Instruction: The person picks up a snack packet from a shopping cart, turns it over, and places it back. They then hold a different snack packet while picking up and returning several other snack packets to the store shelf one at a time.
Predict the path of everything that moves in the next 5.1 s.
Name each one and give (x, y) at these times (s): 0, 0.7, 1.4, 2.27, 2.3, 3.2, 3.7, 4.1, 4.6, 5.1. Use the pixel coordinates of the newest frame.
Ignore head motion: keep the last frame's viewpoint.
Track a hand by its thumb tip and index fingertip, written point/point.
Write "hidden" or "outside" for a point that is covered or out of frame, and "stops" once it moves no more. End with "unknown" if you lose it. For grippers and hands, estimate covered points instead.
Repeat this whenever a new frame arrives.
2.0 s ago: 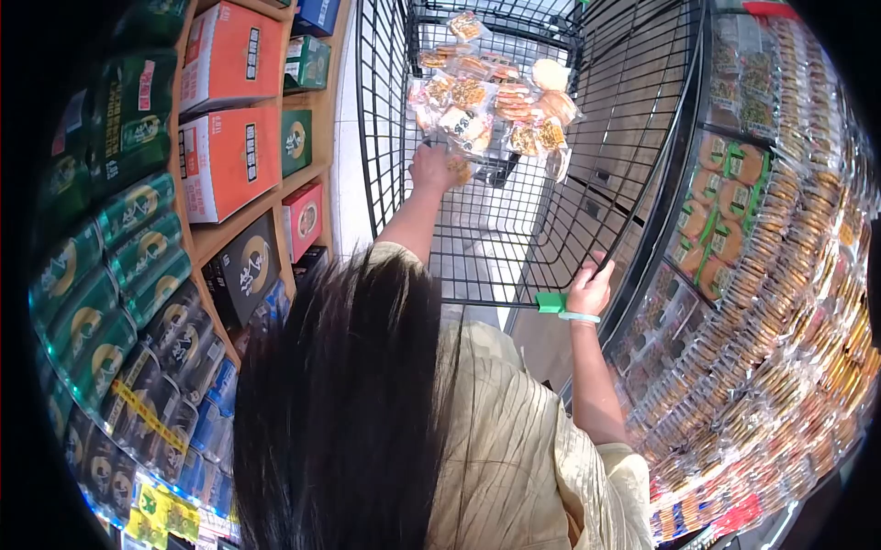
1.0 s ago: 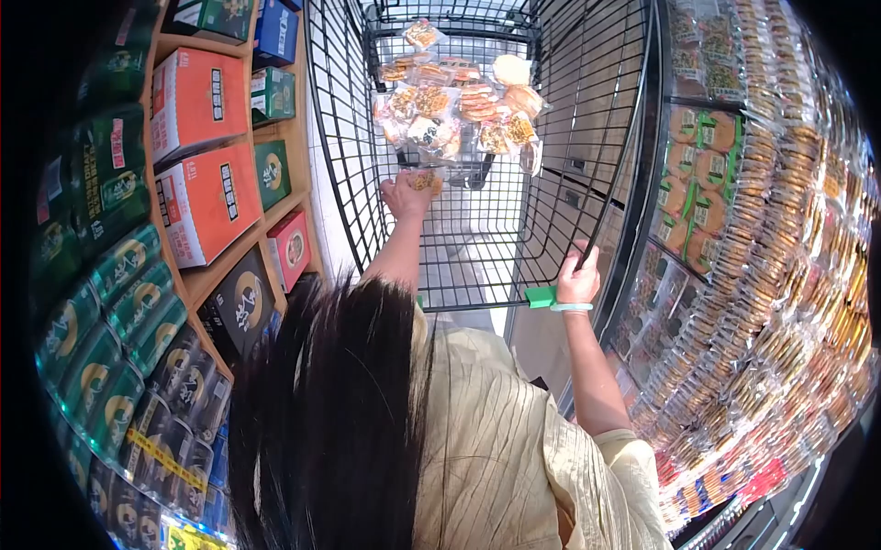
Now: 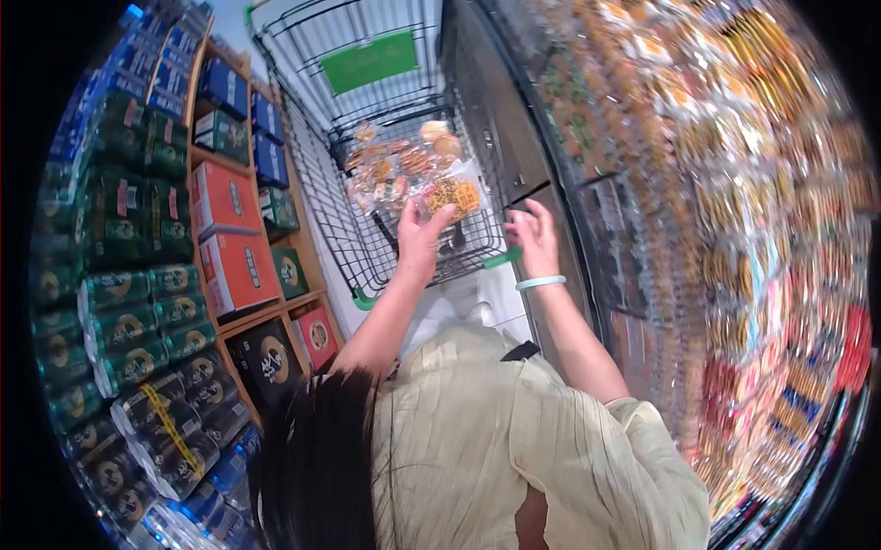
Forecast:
clear snack packet with orange label: (440, 201) (637, 334) (607, 378) (562, 256) (563, 253) (521, 269) (501, 311) (492, 287) (478, 267) (479, 205)
clear snack packet with orange label: (456, 198) (634, 313) (599, 356) (546, 236) (545, 231) (506, 232) (491, 292) (484, 267) (472, 248) (440, 205)
left hand: (450, 208)/(435, 188) (609, 337)/(607, 287) (596, 356)/(598, 342) (549, 251)/(547, 228) (547, 245)/(547, 223) (504, 234)/(507, 215) (490, 259)/(502, 248) (470, 247)/(491, 236) (468, 235)/(483, 223) (416, 198)/(448, 195)
right hand: (517, 218)/(525, 203) (644, 315)/(635, 297) (608, 355)/(610, 327) (544, 271)/(595, 216) (544, 263)/(596, 209) (554, 285)/(526, 241) (528, 327)/(513, 279) (507, 319)/(502, 254) (489, 299)/(486, 235) (482, 235)/(497, 177)

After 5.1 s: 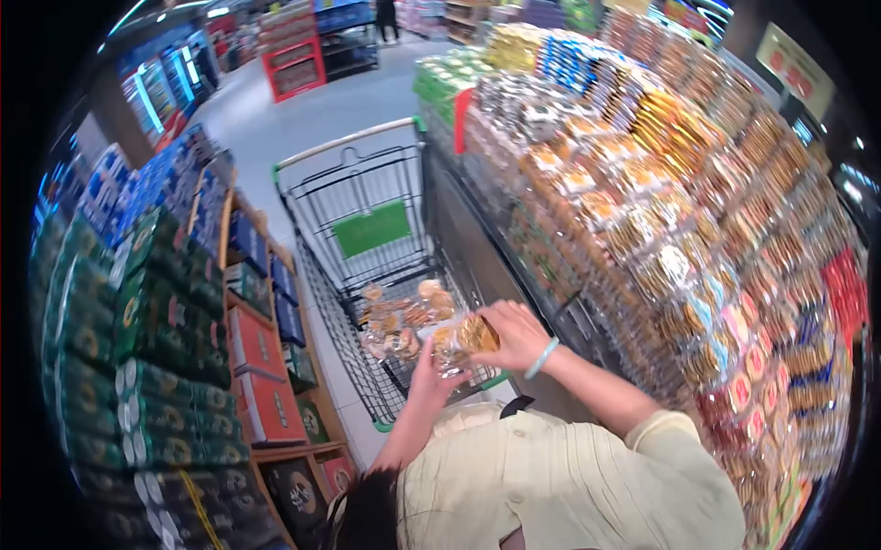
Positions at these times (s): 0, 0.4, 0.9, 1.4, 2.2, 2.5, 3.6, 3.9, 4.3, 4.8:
clear snack packet with orange label: (472, 334) (545, 165) (547, 149) (542, 149) (546, 148) (540, 149) (549, 156) stops
clear snack packet with orange label: (446, 344) (452, 340) (444, 331) (437, 330) (441, 337) (438, 339) (499, 318) (506, 319) (503, 329) (509, 361)
left hand: (428, 340)/(451, 336) (440, 332)/(458, 330) (439, 323)/(447, 321) (433, 323)/(443, 320) (438, 331)/(444, 328) (435, 335)/(441, 331) (495, 326)/(502, 314) (510, 332)/(514, 314) (504, 348)/(505, 320) (506, 356)/(513, 320)
right hand: (478, 357)/(481, 314) (532, 181)/(560, 169) (544, 164)/(559, 136) (537, 161)/(559, 135) (546, 161)/(553, 147) (544, 161)/(550, 150) (533, 292)/(527, 261) (543, 315)/(541, 285) (534, 340)/(521, 293) (530, 381)/(504, 348)

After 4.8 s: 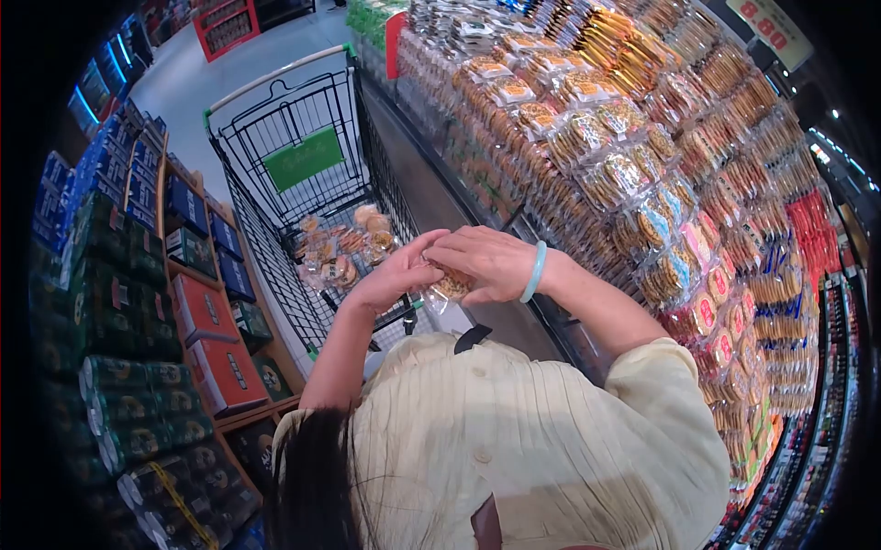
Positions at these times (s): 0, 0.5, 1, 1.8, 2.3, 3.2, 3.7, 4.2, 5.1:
clear snack packet with orange label: (447, 280) (458, 171) (532, 86) (540, 104) (542, 105) (540, 115) stops
clear snack packet with orange label: hidden hidden hidden hidden hidden (381, 238) (381, 238) (375, 234) (381, 258)
left hand: (440, 273)/(447, 234) (385, 199)/(410, 199) (360, 261)/(372, 258) (375, 262)/(383, 260) (379, 277)/(385, 276) (372, 266)/(375, 274) (379, 241)/(369, 252) (376, 243)/(373, 249) (377, 258)/(362, 263)
right hand: (469, 299)/(435, 263) (459, 203)/(461, 153) (518, 101)/(547, 91) (523, 116)/(553, 109) (528, 115)/(550, 97) (424, 268)/(440, 248) (426, 267)/(435, 260) (426, 268)/(434, 265) (426, 267)/(434, 269)

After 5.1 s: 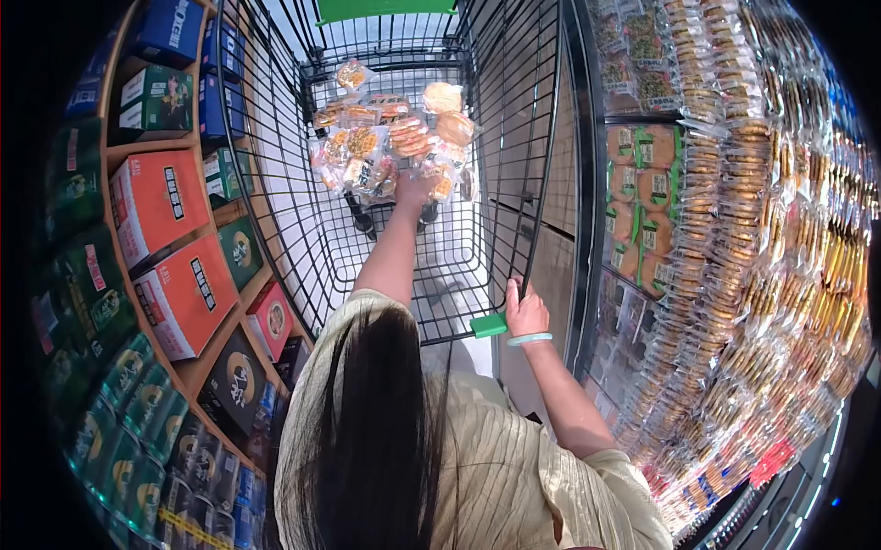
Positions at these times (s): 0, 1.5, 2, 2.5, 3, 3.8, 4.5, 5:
clear snack packet with orange label: (435, 181) (523, 408) (570, 436) (579, 437) (607, 421) (808, 237) (796, 251) (796, 250)
clear snack packet with orange label: (439, 183) (534, 440) (574, 460) (574, 454) (566, 429) (486, 374) (484, 374) (492, 381)
left hand: (434, 178)/(409, 170) (534, 430)/(541, 398) (574, 451)/(579, 430) (574, 447)/(579, 424) (556, 421)/(562, 393) (464, 356)/(469, 331) (468, 350)/(475, 333) (473, 363)/(478, 337)
right hand: (511, 283)/(515, 280) (556, 443)/(586, 433) (566, 461)/(596, 436) (563, 464)/(599, 433) (591, 445)/(627, 418) (795, 243)/(815, 230) (784, 267)/(805, 241) (794, 254)/(803, 237)

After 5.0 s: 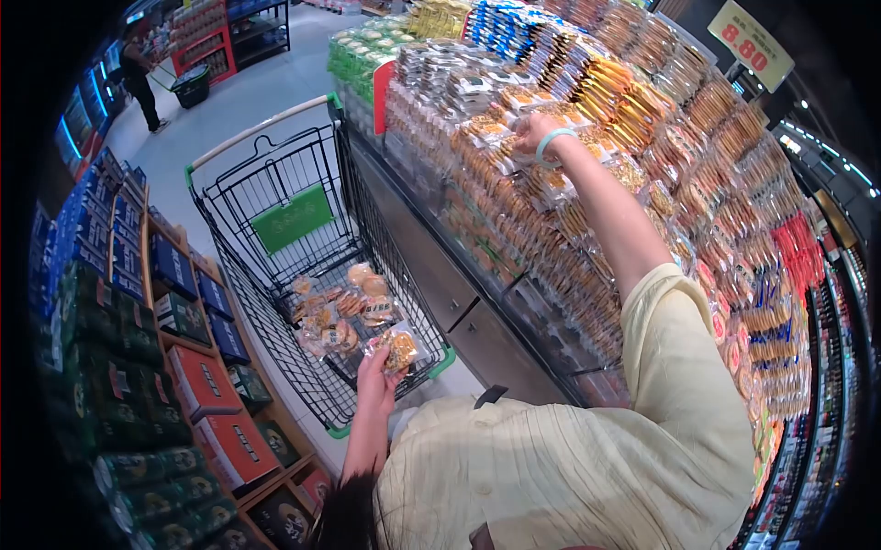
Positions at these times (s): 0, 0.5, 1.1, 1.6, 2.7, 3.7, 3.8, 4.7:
clear snack packet with orange label: (396, 348) (412, 348) (437, 333) (453, 247) (488, 120) (484, 140) (465, 146) hidden
left hand: (384, 347)/(388, 339) (396, 344)/(399, 334) (425, 325)/(424, 308) (415, 303)/(431, 293) (375, 338)/(382, 334) (395, 371)/(400, 368) (389, 372)/(396, 370) (321, 328)/(312, 332)
right hand: (515, 148)/(520, 135) (516, 153)/(520, 138) (462, 349)/(437, 297) (466, 269)/(469, 229) (480, 127)/(502, 111) (480, 147)/(479, 127) (454, 184)/(451, 167) (428, 324)/(434, 309)

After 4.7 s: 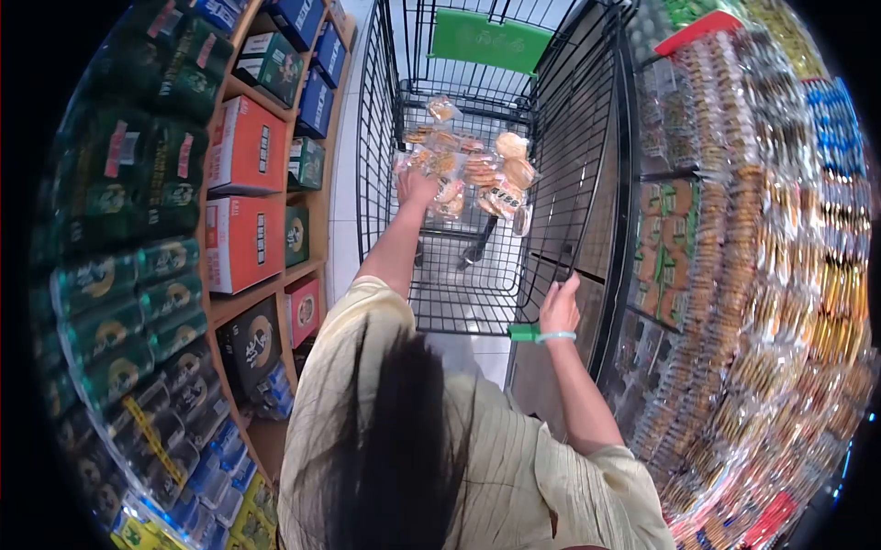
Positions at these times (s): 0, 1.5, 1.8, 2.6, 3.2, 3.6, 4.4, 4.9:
clear snack packet with orange label: (442, 164) (442, 164) (442, 164) (444, 165) (441, 164) (431, 168) (479, 284) (457, 301)
left hand: (434, 179)/(420, 173) (450, 174)/(446, 165) (450, 165)/(439, 139) (454, 184)/(436, 175) (445, 176)/(428, 156) (440, 174)/(422, 166) (472, 280)/(474, 269) (456, 294)/(454, 279)
right hand: (555, 284)/(571, 274) (559, 280)/(569, 267) (559, 281)/(569, 267) (556, 283)/(569, 268) (556, 283)/(569, 267) (557, 282)/(569, 267) (572, 285)/(588, 269) (537, 364)/(554, 347)

